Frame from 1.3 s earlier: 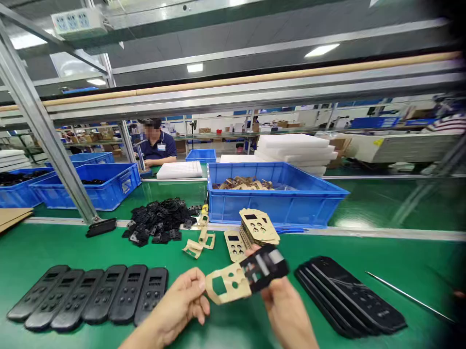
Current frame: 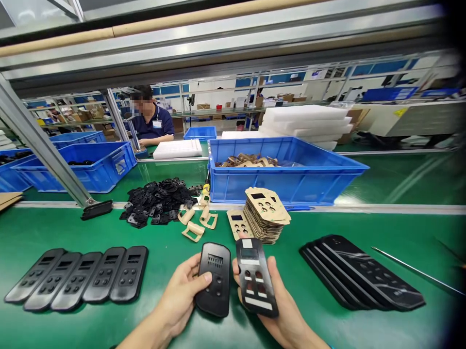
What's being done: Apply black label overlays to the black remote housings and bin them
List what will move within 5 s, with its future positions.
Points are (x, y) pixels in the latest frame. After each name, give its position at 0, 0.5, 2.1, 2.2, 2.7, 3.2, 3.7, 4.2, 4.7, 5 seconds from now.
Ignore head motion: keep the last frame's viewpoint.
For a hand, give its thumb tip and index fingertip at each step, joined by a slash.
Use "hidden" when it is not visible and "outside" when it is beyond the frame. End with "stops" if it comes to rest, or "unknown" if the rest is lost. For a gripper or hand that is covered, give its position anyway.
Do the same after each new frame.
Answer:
black label overlay: (256, 277) (229, 281) (223, 286) (222, 284) (220, 285) (227, 277) (362, 260) (386, 272) stops
black remote housing: (214, 279) (214, 285) (221, 288) (221, 286) (219, 286) (226, 279) (363, 264) (386, 276) stops
black label overlay: hidden hidden hidden hidden hidden hidden hidden (237, 226) (225, 265) (228, 294)
tan backing paper: (239, 225) (239, 225) (239, 225) (239, 225) (239, 225) (239, 225) (239, 225) (236, 225) (234, 238) (233, 247)
left hand: (217, 274)/(215, 251) (209, 266)/(222, 260) (225, 286)/(222, 259) (233, 298)/(226, 260) (231, 297)/(223, 266) (236, 303)/(220, 255) (225, 300)/(223, 264) (218, 293)/(223, 270) (205, 261)/(205, 264) (216, 280)/(207, 286)
right hand: (266, 255)/(238, 256) (235, 264)/(234, 244) (228, 271)/(226, 254) (229, 268)/(228, 253) (228, 269)/(227, 254) (227, 277)/(232, 245) (362, 265)/(366, 243) (247, 245)/(235, 230) (246, 252)/(236, 236) (220, 315)/(213, 260)

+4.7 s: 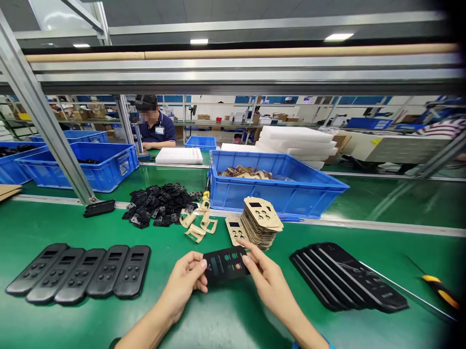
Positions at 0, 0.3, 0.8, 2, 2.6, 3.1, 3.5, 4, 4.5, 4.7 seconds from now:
black label overlay: (226, 265) (231, 287) (285, 253) (267, 270) (234, 269) (228, 272) (229, 274) (229, 276) (226, 275) (238, 275)
black remote housing: (133, 270) (133, 270) (133, 270) (227, 276) (220, 279) (225, 278) (227, 280) (227, 281) (224, 277) (235, 277)
tan backing paper: (234, 241) (233, 250) (231, 266) (208, 242) stops
left hand: (209, 259)/(207, 263) (219, 276)/(209, 283) (212, 259)/(204, 265) (227, 270)/(225, 253) (213, 269)/(221, 261) (214, 269)/(221, 258) (223, 278)/(224, 261) (229, 284)/(222, 257) (239, 307)/(213, 249) (235, 301)/(222, 254)
right hand: (245, 254)/(236, 239) (221, 309)/(215, 259) (304, 258)/(277, 233) (281, 250)/(253, 239) (237, 262)/(234, 247) (232, 270)/(227, 253) (231, 273)/(230, 250) (230, 271)/(228, 259) (230, 270)/(231, 255) (225, 280)/(227, 248)

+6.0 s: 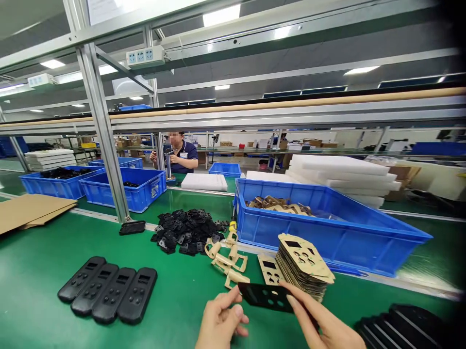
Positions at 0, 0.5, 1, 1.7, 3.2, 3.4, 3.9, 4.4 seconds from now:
black label overlay: (267, 297) (270, 321) (267, 322) (264, 348) (311, 348) (308, 339) (271, 337) (266, 341)
black remote housing: (138, 295) (138, 295) (138, 295) (138, 295) (260, 319) (259, 324) (254, 336) (264, 342)
left hand: (240, 307)/(240, 291) (240, 300)/(241, 303) (251, 319)/(240, 321) (254, 328)/(246, 332) (267, 324)/(253, 285) (263, 320)/(256, 298) (252, 315)/(258, 309) (253, 319)/(257, 309)

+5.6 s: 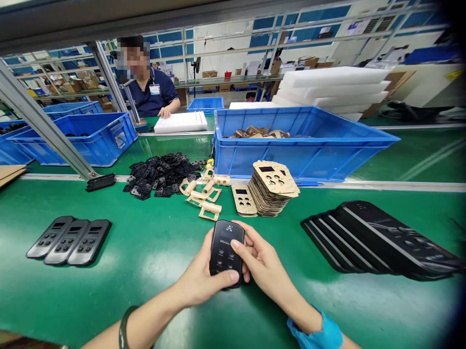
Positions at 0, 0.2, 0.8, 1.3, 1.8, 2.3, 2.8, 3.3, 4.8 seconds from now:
black label overlay: (226, 253) (225, 253) (225, 249) (371, 212) (413, 227) stops
black remote housing: (226, 255) (225, 256) (225, 251) (372, 216) (413, 231) stops
black label overlay: hidden hidden hidden hidden (242, 199) (228, 229) (227, 255) (306, 214) (268, 242)
black remote housing: (90, 241) (90, 241) (90, 241) (90, 241) (90, 241) (90, 241) (90, 241) (90, 241) (224, 248)
tan backing paper: (244, 199) (244, 199) (244, 199) (244, 199) (241, 197) (230, 203) (218, 210) (205, 217) hidden
left hand: (238, 265)/(230, 228) (240, 266)/(227, 230) (236, 278)/(215, 228) (236, 276)/(232, 240) (228, 265)/(231, 241) (210, 230)/(208, 232) (221, 247)/(214, 252) (208, 213)/(205, 218) (224, 245)/(221, 222)
right hand: (232, 239)/(230, 224) (232, 240)/(230, 225) (221, 255)/(232, 215) (379, 215)/(384, 195) (246, 215)/(235, 205) (251, 222)/(244, 209) (225, 268)/(216, 236) (334, 213)/(303, 192) (291, 223)/(254, 221)

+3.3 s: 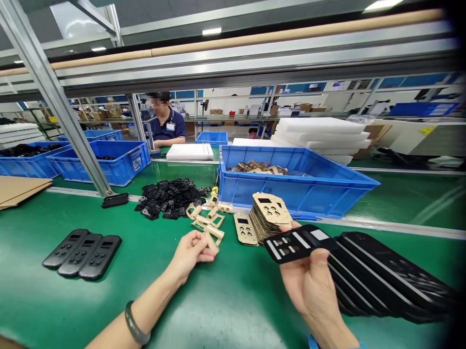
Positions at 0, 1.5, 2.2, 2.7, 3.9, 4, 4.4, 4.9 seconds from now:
black label overlay: (299, 242) (267, 267) (232, 275) (232, 275) (229, 275) (229, 272) (282, 260) (382, 247)
black remote housing: (100, 256) (228, 267) (229, 272) (230, 272) (228, 276) (229, 273) (283, 264) (379, 252)
left hand: (213, 234)/(210, 240) (227, 266)/(224, 246) (223, 260)/(224, 250) (223, 260)/(225, 249) (234, 279)/(223, 247) (245, 298)/(221, 246) (250, 334)/(245, 274) (371, 259)/(329, 260)
right hand: (319, 242)/(296, 223) (285, 249)/(255, 245) (238, 259)/(236, 246) (238, 260)/(236, 247) (237, 261)/(235, 250) (237, 262)/(237, 249) (296, 240)/(282, 221) (413, 233)/(397, 244)

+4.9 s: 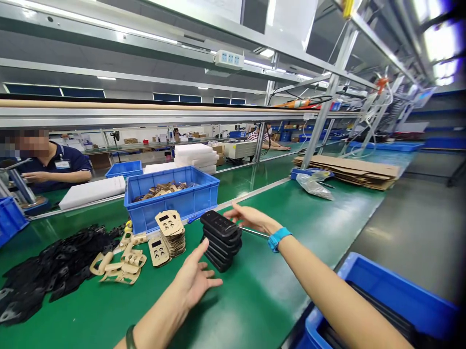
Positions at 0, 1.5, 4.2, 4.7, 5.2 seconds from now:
black label overlay: (221, 224) (273, 336) hidden hidden hidden
black remote housing: (221, 228) (276, 343) hidden hidden hidden
stack of labelled black remotes: (221, 242) outside outside hidden hidden
small stack of labelled black remotes: (221, 231) (272, 341) outside hidden hidden
left hand: (205, 238)/(204, 247) outside/(297, 338) unknown
right hand: (225, 211)/(225, 219) outside outside unknown

